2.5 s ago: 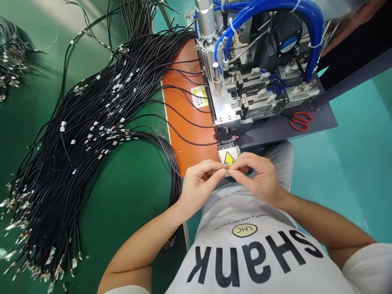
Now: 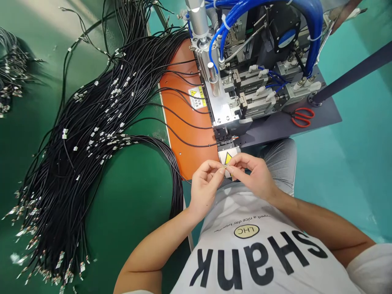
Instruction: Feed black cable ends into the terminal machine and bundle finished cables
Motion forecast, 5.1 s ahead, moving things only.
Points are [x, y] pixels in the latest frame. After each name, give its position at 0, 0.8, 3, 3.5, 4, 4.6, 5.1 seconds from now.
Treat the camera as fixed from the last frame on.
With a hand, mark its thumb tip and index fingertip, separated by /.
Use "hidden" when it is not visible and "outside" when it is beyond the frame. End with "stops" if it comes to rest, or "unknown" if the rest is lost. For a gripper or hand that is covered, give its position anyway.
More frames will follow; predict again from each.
left hand: [225, 170]/[222, 171] [226, 179]/[226, 179] outside outside unknown

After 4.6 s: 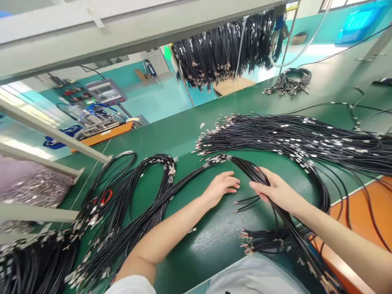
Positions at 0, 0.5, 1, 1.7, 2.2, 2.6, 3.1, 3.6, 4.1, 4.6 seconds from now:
bundle of black cables with white labels: [227, 159] [217, 154] [222, 162] [224, 171] [216, 170] [213, 171] [226, 172] [222, 169] [228, 170] [237, 166]
clear plastic wrap strip: [228, 158] [227, 158] [231, 168] [233, 171] [231, 175] [223, 178] [232, 178] [237, 174] [244, 173] [235, 182]
left hand: [238, 181]/[238, 174] [223, 161]/[225, 150] [229, 190]/[232, 184] [235, 154]/[235, 155] [236, 199]/[238, 161] [217, 188]/[221, 190] [234, 166]/[226, 175] [238, 190]/[242, 165] [245, 186]/[244, 166] [230, 203]/[225, 205]
right hand: [251, 183]/[250, 177] [274, 209]/[271, 205] [255, 213]/[247, 189] [261, 225]/[250, 197] [255, 230]/[249, 198] unknown

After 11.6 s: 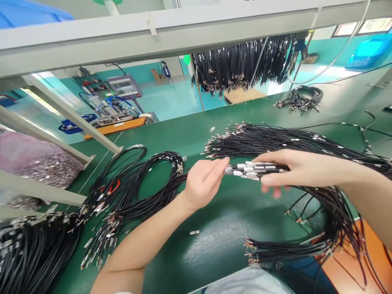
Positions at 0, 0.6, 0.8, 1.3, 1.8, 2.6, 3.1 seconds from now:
bundle of black cables with white labels: [242, 170] [245, 199] [246, 198] [251, 212] [250, 232] [249, 207] [250, 226]
left hand: [221, 173]/[233, 162] [231, 204]/[240, 195] [231, 206]/[242, 201] [246, 206]/[245, 205] [246, 228]/[242, 229] [239, 213]/[245, 214] [235, 192]/[232, 189]
right hand: [262, 184]/[254, 172] [277, 202]/[260, 191] [272, 203]/[259, 189] [281, 214]/[263, 204] [284, 231]/[264, 219] [277, 211]/[263, 200] [287, 230]/[268, 217]

